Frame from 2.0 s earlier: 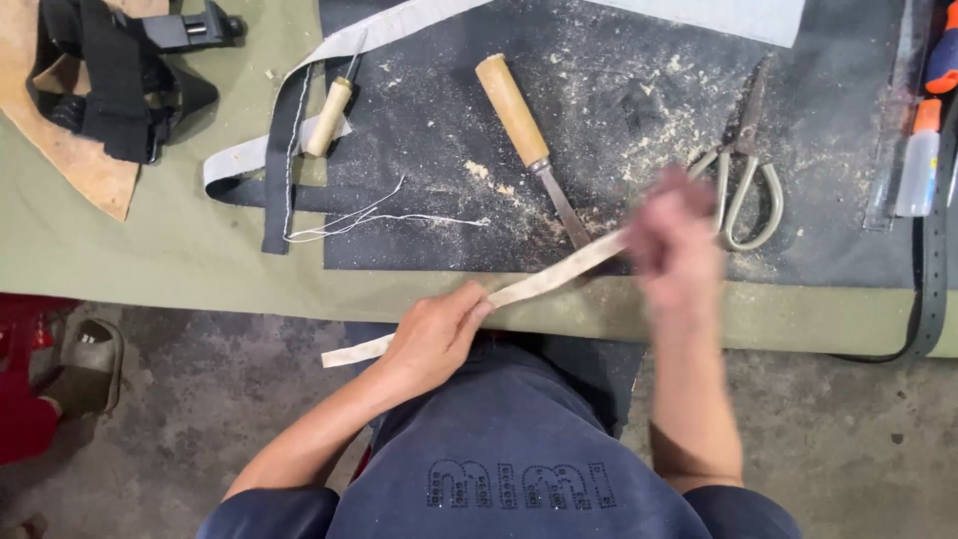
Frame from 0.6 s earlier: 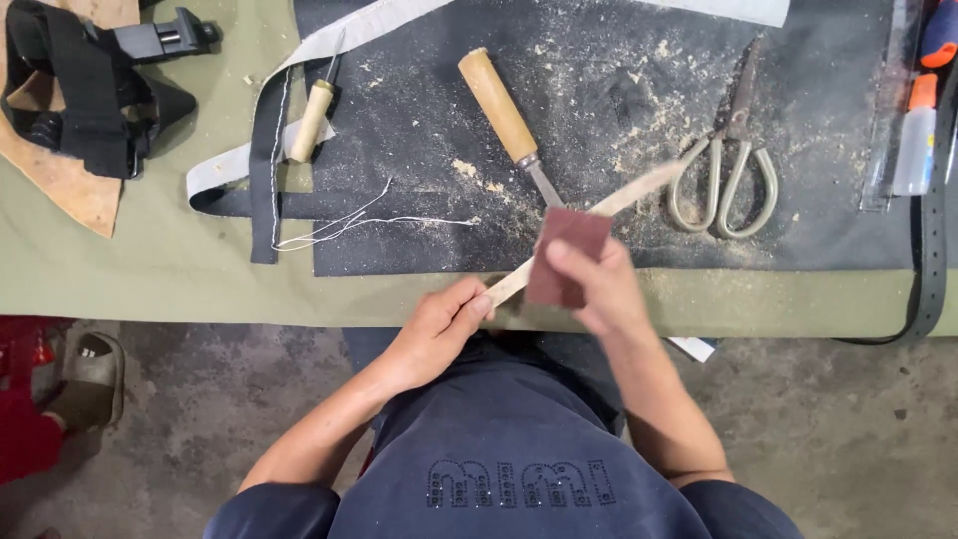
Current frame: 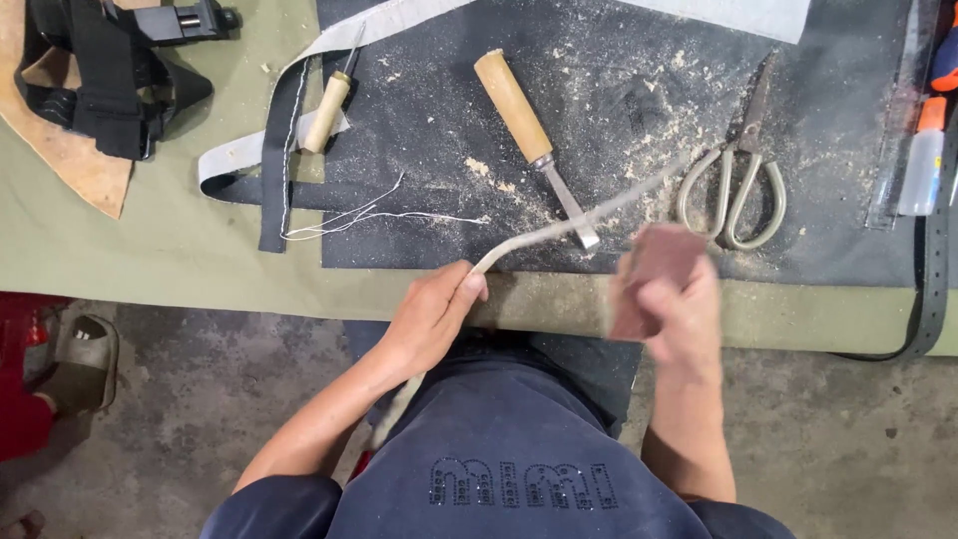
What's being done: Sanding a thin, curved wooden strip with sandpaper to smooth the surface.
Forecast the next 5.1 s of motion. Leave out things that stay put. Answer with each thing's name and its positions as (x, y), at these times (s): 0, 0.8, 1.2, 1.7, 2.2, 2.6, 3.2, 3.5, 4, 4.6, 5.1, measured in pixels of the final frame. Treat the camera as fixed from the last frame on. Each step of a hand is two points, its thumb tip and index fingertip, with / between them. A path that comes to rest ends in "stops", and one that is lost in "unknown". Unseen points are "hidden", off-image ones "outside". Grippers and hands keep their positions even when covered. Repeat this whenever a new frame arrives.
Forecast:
thin pale flexible strip: (501, 250) (512, 293) (506, 286) (500, 278) (494, 295) (512, 302) (530, 144) (561, 160) (514, 57) (631, 165) (590, 204)
reddish-brown folded sandpaper: (656, 280) (668, 205) (544, 299) (629, 247) (724, 202) (588, 259) (534, 312) (532, 290) (599, 298) (599, 278) (632, 208)
left hand: (475, 276)/(484, 298) (486, 309)/(479, 339) (510, 291)/(495, 319) (482, 298)/(480, 329) (468, 318)/(468, 348) (498, 315)/(496, 343) (508, 222)/(549, 219) (523, 214)/(567, 193) (573, 239)/(525, 190) (522, 248)/(526, 255) (487, 287)/(483, 311)
right hand: (624, 276)/(647, 232) (657, 185)/(675, 166) (505, 307)/(519, 265) (617, 236)/(635, 204) (721, 178)/(738, 165) (570, 246)/(576, 224) (510, 333)/(516, 277) (506, 298)/(511, 274) (578, 312)/(559, 291) (577, 285)/(596, 236) (613, 186)/(617, 170)

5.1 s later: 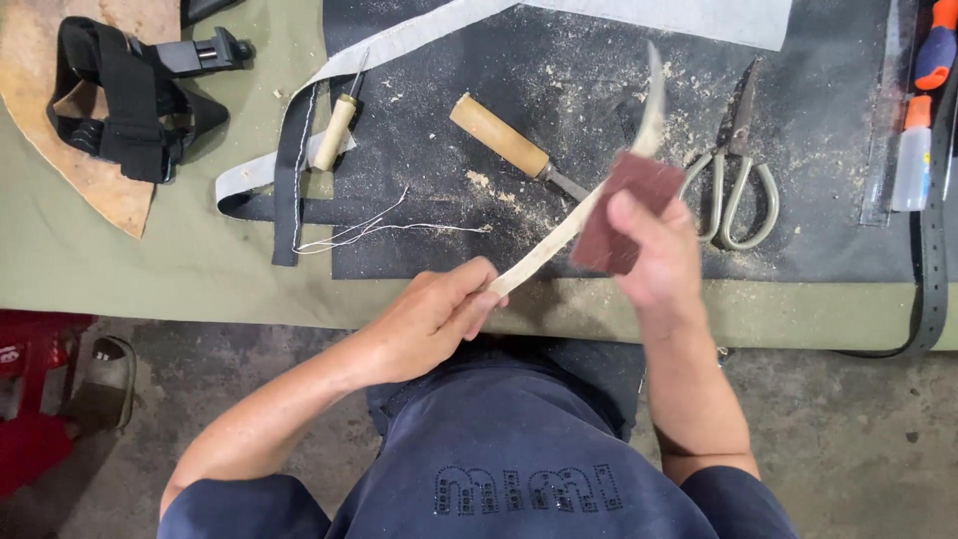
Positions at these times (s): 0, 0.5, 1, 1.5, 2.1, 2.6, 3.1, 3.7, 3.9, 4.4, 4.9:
thin pale flexible strip: (587, 210) (561, 173) (567, 237) (532, 231) (597, 184) (578, 235) (585, 220) (560, 258) (526, 312) (592, 228) (553, 260)
reddish-brown folded sandpaper: (627, 213) (578, 287) (632, 202) (836, 135) (545, 318) (615, 222) (545, 274) (654, 220) (550, 286) (553, 299) (588, 249)
left hand: (490, 292)/(488, 315) (479, 276)/(486, 297) (441, 324)/(451, 348) (429, 322)/(443, 340) (490, 298)/(493, 288) (473, 307)/(482, 325) (483, 299)/(496, 314) (462, 302)/(478, 292) (478, 289)/(497, 278) (514, 289)/(525, 295) (490, 295)/(490, 319)
right hand: (608, 193)/(612, 178) (556, 288)/(559, 232) (617, 189)/(619, 171) (860, 103)/(853, 103) (524, 323)/(521, 270) (610, 210)/(619, 189) (525, 261)/(534, 243) (651, 200)/(658, 183) (532, 271)/(526, 244) (528, 294)/(541, 267) (572, 239)/(581, 229)

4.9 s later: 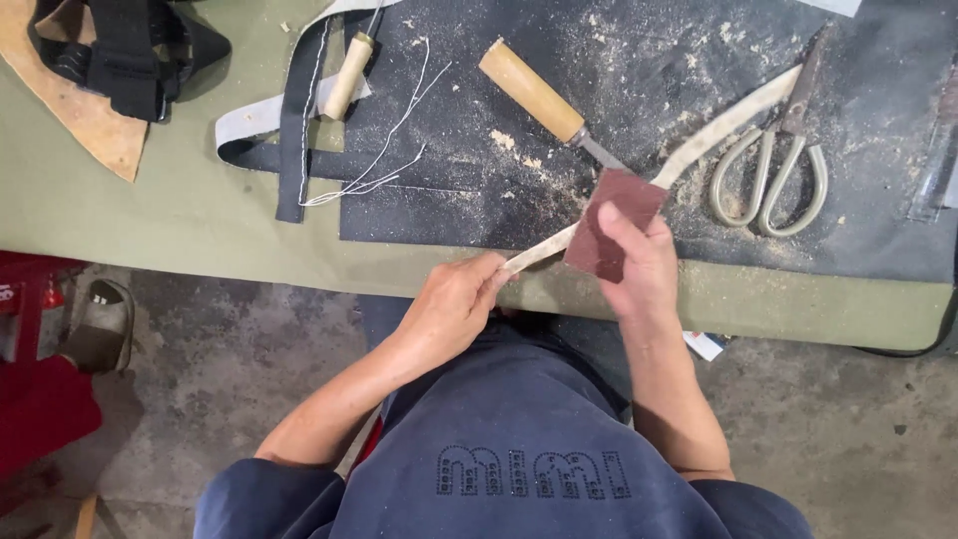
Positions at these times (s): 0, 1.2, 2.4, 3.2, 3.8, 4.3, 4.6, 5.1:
thin pale flexible strip: (576, 234) (593, 234) (611, 219) (631, 189) (598, 157) (626, 167) (627, 171) (603, 135)
reddish-brown folded sandpaper: (615, 225) (647, 217) (701, 199) (572, 247) (556, 245) (559, 236) (579, 227) (558, 250)
left hand: (507, 267)/(505, 292) (515, 275)/(507, 301) (505, 273)/(506, 297) (521, 269)/(512, 293) (500, 257)/(522, 240) (502, 252)/(514, 255) (492, 249)/(515, 236) (507, 249)/(517, 244)
right hand: (599, 212)/(610, 202) (639, 197)/(648, 184) (704, 183)/(707, 173) (546, 242)/(560, 223) (533, 234)/(551, 198) (534, 227)/(558, 201) (550, 214)/(567, 182) (544, 238)/(540, 207)

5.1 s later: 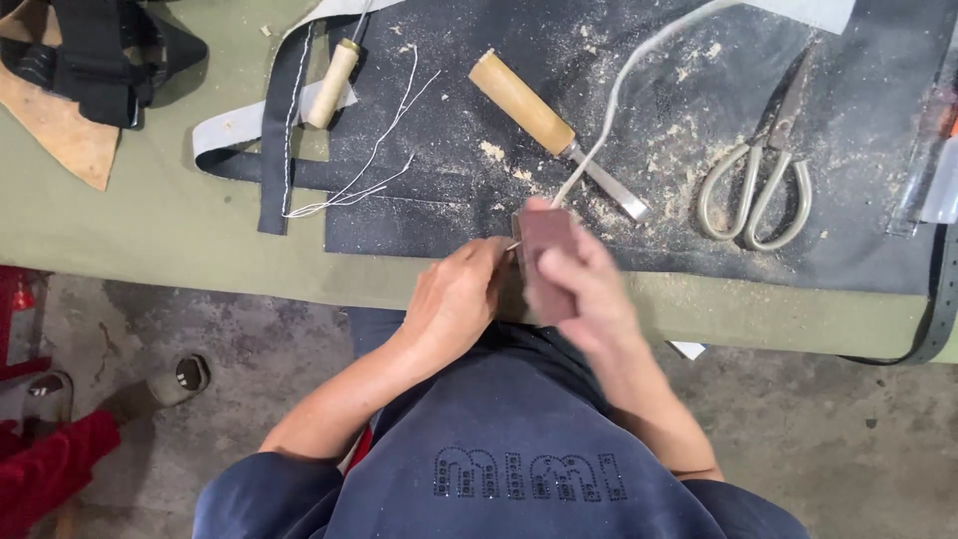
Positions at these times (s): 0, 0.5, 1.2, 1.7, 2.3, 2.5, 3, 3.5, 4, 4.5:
thin pale flexible strip: (594, 150) (596, 223) (604, 178) (596, 212) (590, 203) (582, 201) (575, 202) (519, 243) (535, 246) (514, 227)
reddish-brown folded sandpaper: (549, 265) (663, 199) (649, 209) (663, 189) (638, 199) (529, 273) (518, 278) (565, 235) (651, 185) (541, 282)
left hand: (498, 264)/(508, 257) (492, 276)/(490, 293) (497, 269)/(497, 302) (476, 279)/(477, 314) (473, 280)/(481, 315) (491, 273)/(494, 304) (481, 275)/(486, 304) (471, 286)/(473, 305) (461, 297)/(460, 329) (471, 273)/(479, 301)
right hand: (535, 254)/(531, 220) (658, 179)/(665, 182) (650, 190)/(647, 186) (661, 168)/(665, 165) (629, 182)/(636, 181) (502, 269)/(515, 243) (492, 283)/(500, 250) (543, 227)/(554, 207) (641, 160)/(653, 147) (516, 284)/(537, 222)

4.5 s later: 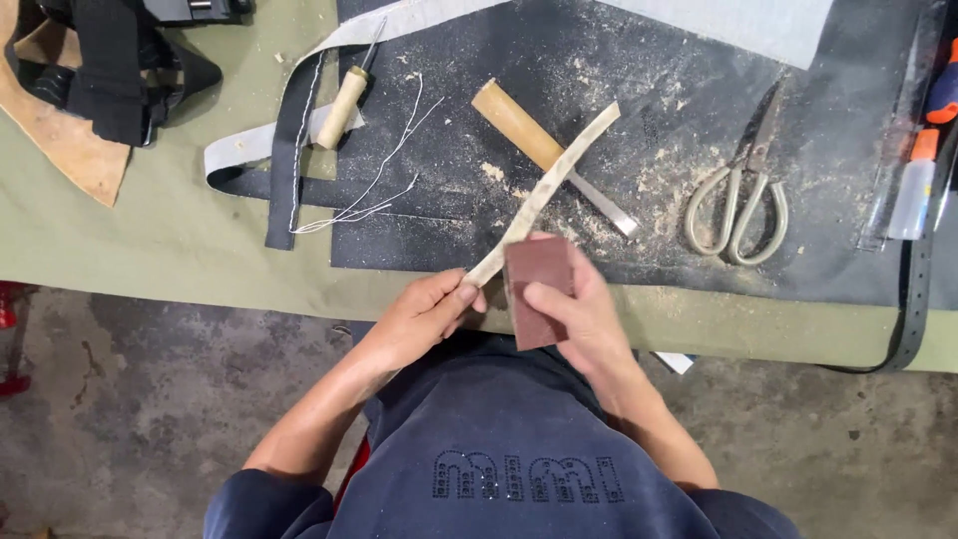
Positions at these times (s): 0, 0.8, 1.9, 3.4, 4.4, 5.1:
thin pale flexible strip: (512, 240) (506, 283) (468, 265) (474, 267) (489, 296) (498, 297)
reddish-brown folded sandpaper: (539, 292) (597, 228) (715, 192) (721, 175) (717, 157) (586, 237)
left hand: (471, 284)/(478, 311) (478, 296)/(490, 316) (447, 279)/(458, 310) (451, 285)/(470, 312) (472, 299)/(470, 333) (493, 298)/(485, 330)
right hand: (516, 294)/(533, 235) (572, 216)/(584, 199) (702, 171)/(712, 155) (721, 157)/(724, 149) (712, 146)/(713, 136) (564, 229)/(577, 210)

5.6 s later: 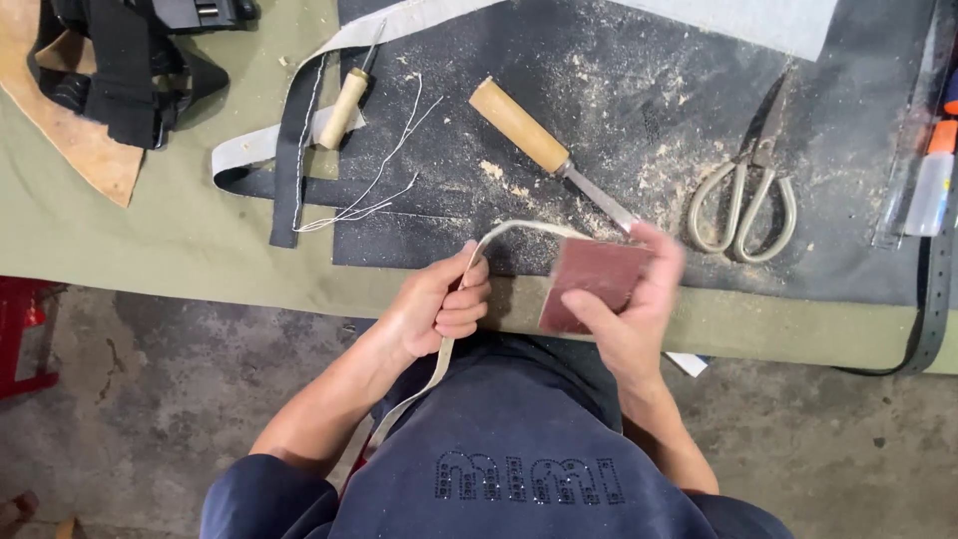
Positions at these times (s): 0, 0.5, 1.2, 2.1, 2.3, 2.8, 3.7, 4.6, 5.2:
thin pale flexible strip: (470, 266) (503, 299) (521, 270) (511, 270) (526, 262) (530, 263) (545, 264) (499, 257) (502, 225)
reddish-brown folded sandpaper: (593, 286) (556, 281) (761, 142) (790, 187) (589, 294) (692, 250) (591, 242) (779, 142) (780, 141)
left hand: (472, 242)/(467, 281) (503, 273)/(515, 315) (501, 290)/(503, 320) (491, 294)/(489, 324) (508, 282)/(513, 309) (516, 283)/(514, 314) (534, 278)/(524, 306) (480, 283)/(478, 307) (481, 245)/(495, 273)
right hand: (557, 300)/(631, 229) (517, 291)/(530, 259) (776, 128)/(785, 134) (784, 166)/(775, 152) (569, 299)/(575, 242) (675, 246)/(672, 228) (579, 233)/(573, 219) (776, 121)/(764, 134) (780, 121)/(784, 113)

